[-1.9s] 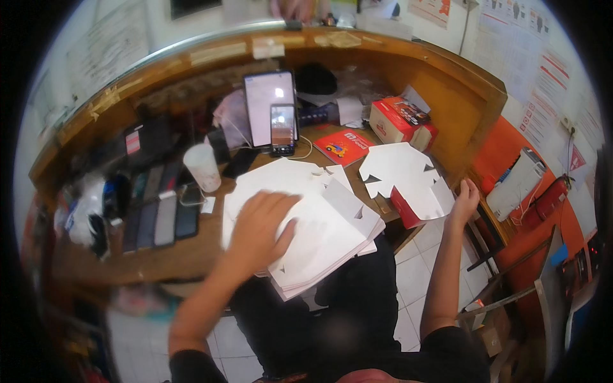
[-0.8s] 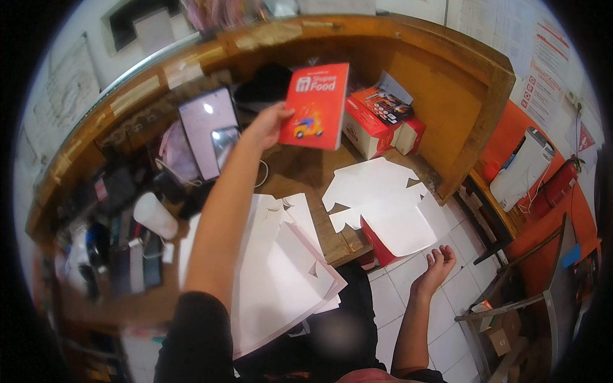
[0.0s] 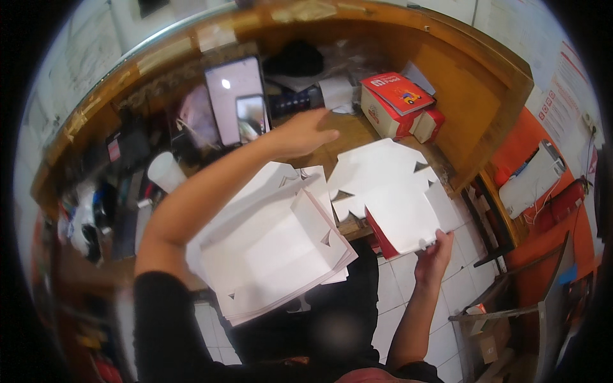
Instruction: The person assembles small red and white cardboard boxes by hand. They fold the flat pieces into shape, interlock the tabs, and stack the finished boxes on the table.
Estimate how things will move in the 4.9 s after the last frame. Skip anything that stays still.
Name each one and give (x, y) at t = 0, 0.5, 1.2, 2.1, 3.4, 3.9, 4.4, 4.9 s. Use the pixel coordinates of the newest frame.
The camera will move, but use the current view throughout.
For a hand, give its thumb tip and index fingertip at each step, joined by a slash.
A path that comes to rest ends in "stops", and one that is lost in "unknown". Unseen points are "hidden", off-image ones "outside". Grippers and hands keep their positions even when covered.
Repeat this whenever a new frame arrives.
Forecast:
closed red and cream box: (385, 115) (385, 115) (379, 105) (416, 78) (405, 79) stops
red and white open box: (395, 196) (385, 185) (381, 178) stops
red and white folding box: (273, 244) (273, 244) (273, 244) (273, 244) (264, 236) (259, 226) (180, 229) (180, 238)
left hand: (337, 134)/(326, 112) (371, 140)/(360, 122) (385, 89)/(388, 102) (392, 67)/(394, 77) (228, 288)/(227, 270) (241, 275)/(245, 254) (179, 247)/(180, 226) (176, 258)/(178, 231)
right hand: (440, 230)/(440, 219) (434, 204)/(436, 203) (398, 114)/(399, 96) (428, 102)/(441, 89) (327, 225)/(331, 211) (321, 222)/(321, 215) (226, 329)/(186, 294) (218, 289)/(210, 275)

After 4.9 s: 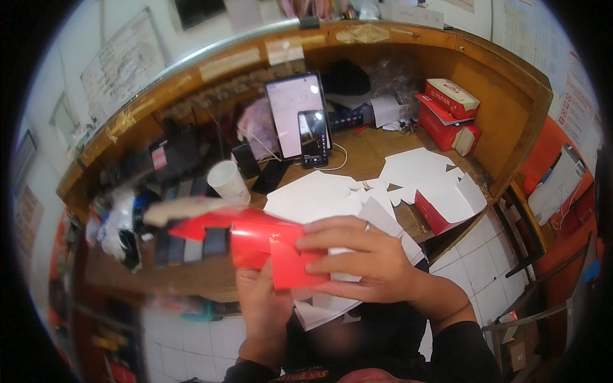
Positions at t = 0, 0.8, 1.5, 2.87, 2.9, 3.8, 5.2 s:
red and white folding box: (259, 241) (294, 220) (336, 244) (332, 242) (329, 236) (449, 154) (430, 188)
left hand: (265, 258)/(265, 233) (329, 322)/(337, 276) (330, 288)/(336, 284) (324, 308)/(308, 305) (319, 309)/(303, 306) (315, 305)/(310, 284) (433, 247)/(439, 230)
right hand: (318, 285)/(318, 270) (351, 237)/(357, 209) (389, 292)/(400, 284) (418, 235)/(406, 214) (417, 237)/(404, 215) (499, 186)/(499, 179) (463, 240)/(455, 219)

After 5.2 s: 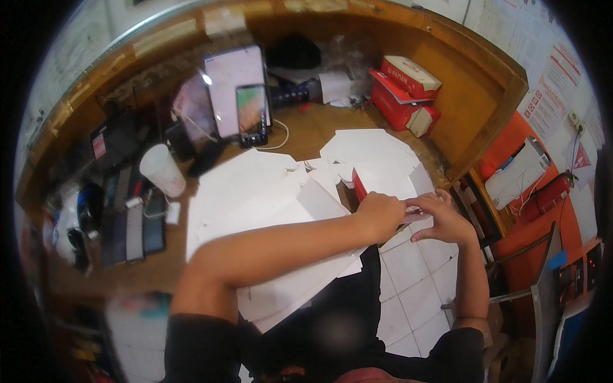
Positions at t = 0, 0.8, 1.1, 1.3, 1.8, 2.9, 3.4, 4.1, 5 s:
red and white folding box: (268, 211) (270, 228) (270, 235) (274, 224) (215, 232) (211, 210) (250, 231) (264, 243) (249, 242)
left hand: (384, 233)/(391, 215) (323, 216)/(322, 190) (305, 208)/(268, 177) (291, 207)/(283, 188) (238, 252)/(230, 223) (228, 272)/(235, 221) (257, 286)/(261, 273) (254, 274)/(249, 274) (263, 277)/(257, 273)
right hand: (418, 227)/(409, 204) (363, 235)/(359, 218) (355, 236)/(355, 214) (338, 258)/(349, 238) (282, 287)/(280, 278) (279, 258)/(267, 227) (300, 229)/(288, 194) (326, 284)/(334, 261) (273, 274)/(275, 270)

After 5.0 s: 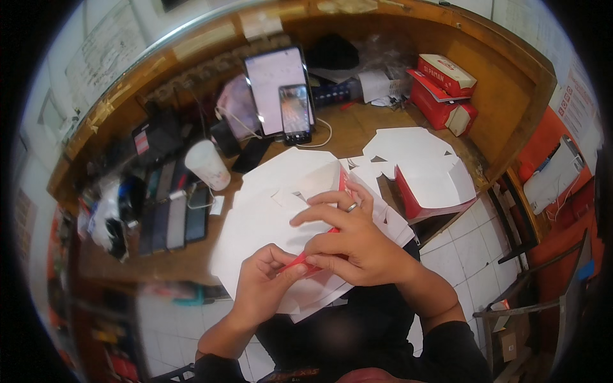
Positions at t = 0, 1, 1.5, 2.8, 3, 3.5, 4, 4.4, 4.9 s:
red and white folding box: (292, 230) (436, 113) (418, 158) (416, 165) (423, 168) stops
red and white folding box: (306, 208) (306, 208) (306, 208) (308, 213) (309, 215) (305, 214) (268, 234) (248, 230) (255, 212)
left hand: (302, 266)/(297, 263) (414, 194)/(429, 181) (421, 210)/(409, 205) (362, 196)/(341, 181) (349, 198)/(333, 188) (325, 186)/(330, 185) (304, 241)/(294, 212) (254, 251)/(262, 230) (293, 280)/(296, 225)
right hand: (313, 263)/(315, 260) (489, 161)/(485, 159) (470, 185)/(471, 173) (431, 217)/(429, 191) (413, 225)/(411, 200) (361, 271)/(362, 221) (338, 261)/(342, 246) (308, 275)/(309, 268) (309, 248)/(311, 230)

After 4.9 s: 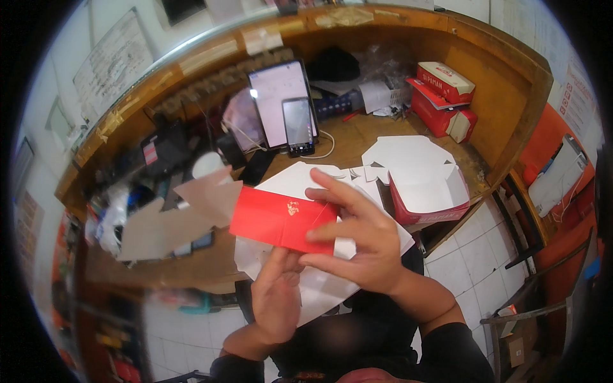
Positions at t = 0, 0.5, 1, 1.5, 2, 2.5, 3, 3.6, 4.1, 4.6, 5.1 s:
red and white folding box: (259, 218) (295, 249) (305, 246) (288, 244) (291, 250) (413, 137) (423, 146) (412, 169) (418, 172) stops
red and white folding box: (301, 211) (301, 211) (301, 211) (301, 211) (301, 211) (301, 211) (301, 211) (301, 211) (301, 211) (312, 221) (298, 219)
left hand: (292, 282)/(297, 231) (297, 305)/(304, 295) (286, 284)/(282, 283) (288, 284)/(285, 286) (297, 322)/(303, 319) (390, 235)/(409, 195) (407, 204)/(403, 205) (422, 226)/(416, 212) (410, 203)/(402, 175) (362, 210)/(351, 202) (304, 215)/(309, 203)
right hand: (308, 253)/(310, 235) (331, 230)/(324, 219) (352, 288)/(366, 282) (312, 278)/(303, 272) (358, 211)/(339, 175) (479, 177)/(473, 167) (474, 177)/(473, 165) (446, 228)/(440, 204) (450, 218)/(448, 216) (434, 221)/(433, 202) (351, 281)/(355, 262)

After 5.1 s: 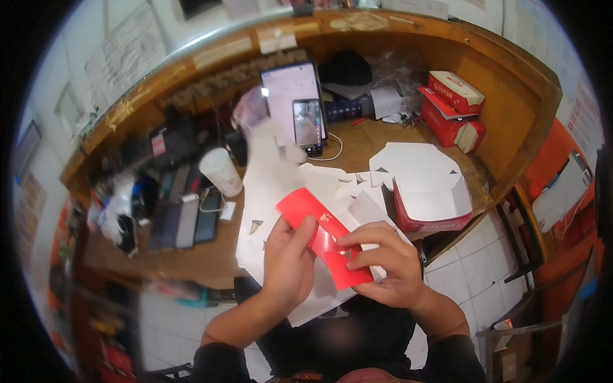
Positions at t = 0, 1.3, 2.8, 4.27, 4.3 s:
red and white folding box: (302, 220) (267, 228) (300, 240) (418, 154) (416, 159)
left hand: (307, 217)/(313, 205) (276, 252)/(290, 237) (310, 268)/(316, 270) (414, 215)/(416, 212) (413, 219)/(414, 216)
right hand: (349, 284)/(355, 265) (321, 280)/(317, 276) (341, 258)/(338, 249) (480, 194)/(481, 172) (478, 196)/(479, 174)

